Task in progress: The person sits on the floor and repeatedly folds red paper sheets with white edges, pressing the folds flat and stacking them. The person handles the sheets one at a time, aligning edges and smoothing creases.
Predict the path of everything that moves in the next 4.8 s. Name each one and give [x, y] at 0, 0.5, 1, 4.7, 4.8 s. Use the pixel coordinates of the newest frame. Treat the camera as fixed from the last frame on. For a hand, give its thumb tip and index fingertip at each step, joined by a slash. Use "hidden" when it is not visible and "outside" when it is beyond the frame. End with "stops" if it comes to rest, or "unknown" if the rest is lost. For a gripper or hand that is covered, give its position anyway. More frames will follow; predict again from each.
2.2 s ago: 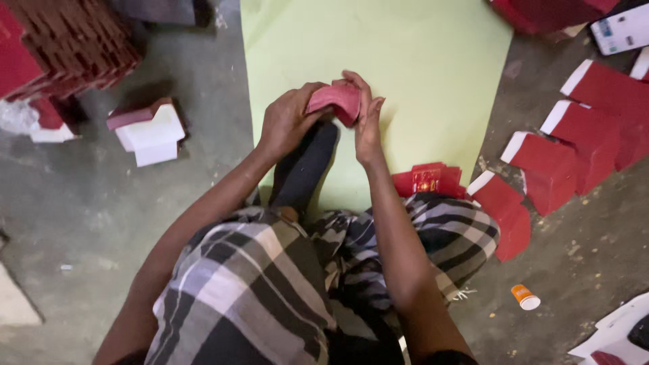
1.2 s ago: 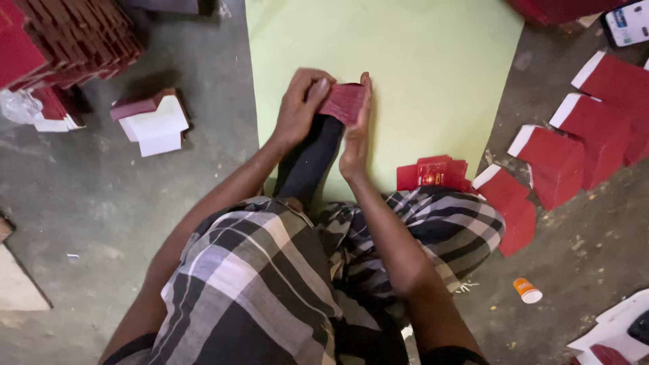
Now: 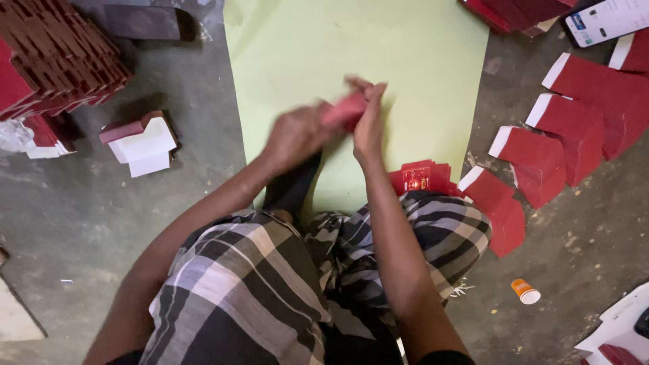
folded red paper bundle: [346, 109] [330, 67] [371, 128] hidden hidden
left hand: [335, 127]/[323, 110] [327, 81]/[312, 65] [354, 144]/[355, 97] unknown
right hand: [385, 88]/[349, 89] [339, 125]/[352, 99] [375, 147]/[444, 114] [457, 117]/[457, 110] [414, 125]/[413, 117]

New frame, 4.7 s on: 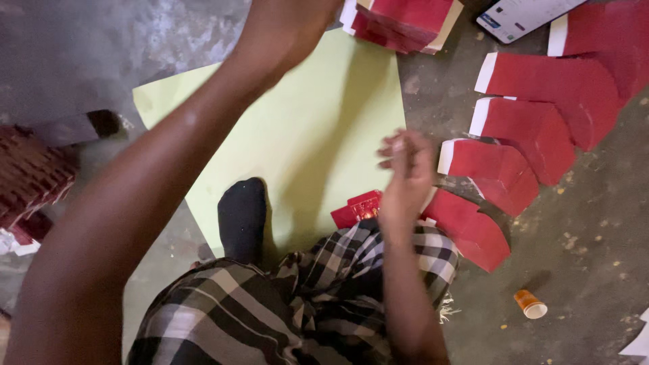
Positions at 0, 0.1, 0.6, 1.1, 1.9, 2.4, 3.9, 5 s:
stack of red and white paper sheets: hidden hidden [217, 34] [223, 51] [215, 54] [248, 56] [294, 142] [296, 177]
right hand: [399, 139]/[400, 130] [360, 153]/[360, 144] [304, 168]/[306, 156] [294, 185]/[295, 168] [285, 188]/[287, 169] [287, 163]/[288, 144] [300, 164]/[316, 150] [296, 191]/[294, 181]

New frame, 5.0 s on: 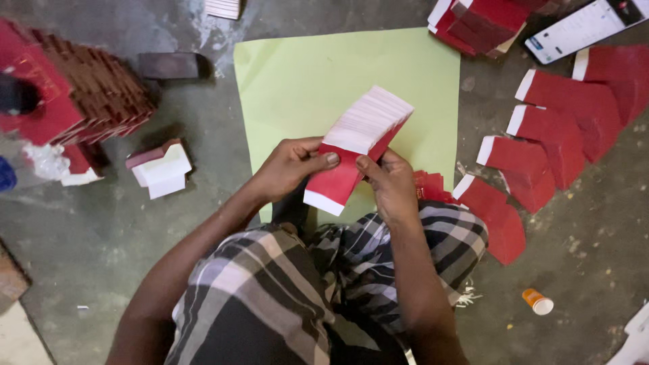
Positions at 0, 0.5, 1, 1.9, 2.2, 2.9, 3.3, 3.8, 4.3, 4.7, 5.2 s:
stack of red and white paper sheets: [355, 148] [356, 157] [366, 149] [375, 139] [368, 126] [343, 143] [337, 156] [341, 151] stops
left hand: [337, 155]/[345, 143] [338, 166]/[346, 156] [342, 157]/[347, 155] [349, 147]/[355, 137] [339, 128]/[341, 113] [322, 148]/[327, 125] [324, 180]/[330, 143] [328, 180]/[330, 142] [331, 181]/[331, 141] stops
right hand: [354, 160]/[352, 152] [352, 166]/[350, 161] [357, 158]/[359, 160] [363, 149]/[368, 147] [382, 147]/[376, 154] [398, 149]/[401, 157] [381, 135]/[374, 137] [373, 138]/[375, 135] [368, 144]/[375, 137] [373, 133]/[368, 129] [367, 142]/[374, 137]

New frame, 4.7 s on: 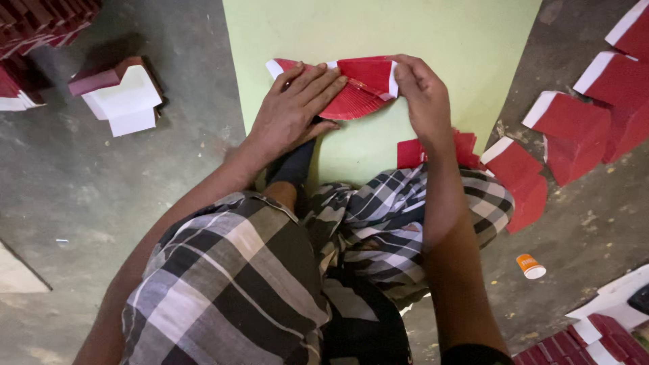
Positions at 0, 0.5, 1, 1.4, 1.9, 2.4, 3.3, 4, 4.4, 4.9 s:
stack of red and white paper sheets: [354, 86] [354, 85] [354, 82] [352, 80] [351, 79] [350, 78] [349, 78] [347, 77] stops
right hand: [399, 69]/[392, 61] [387, 78]/[396, 72] [381, 78]/[388, 71] [391, 76]/[398, 70] [373, 77]/[380, 61] [385, 65]/[384, 50] [383, 59]/[379, 50] [379, 56]/[375, 44] [363, 65]/[367, 52] [373, 61]/[376, 46]

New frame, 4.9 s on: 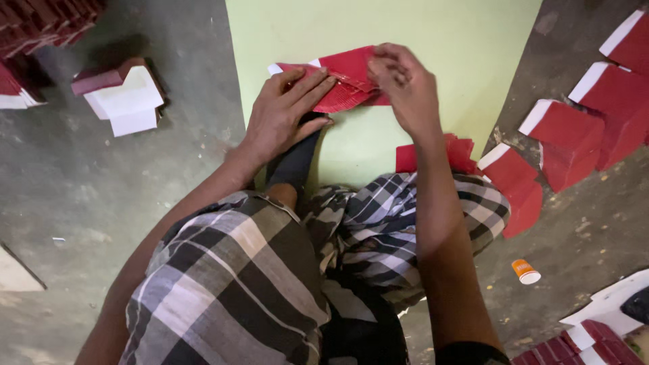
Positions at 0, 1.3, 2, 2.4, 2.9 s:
left hand: [328, 125]/[331, 76] [332, 132]/[327, 80] [330, 131]/[325, 79] [327, 129]/[322, 79] [311, 109]/[324, 79]
right hand: [373, 66]/[376, 52] [363, 70]/[366, 50] [361, 68]/[368, 50] [358, 68]/[363, 45] [357, 70]/[367, 52]

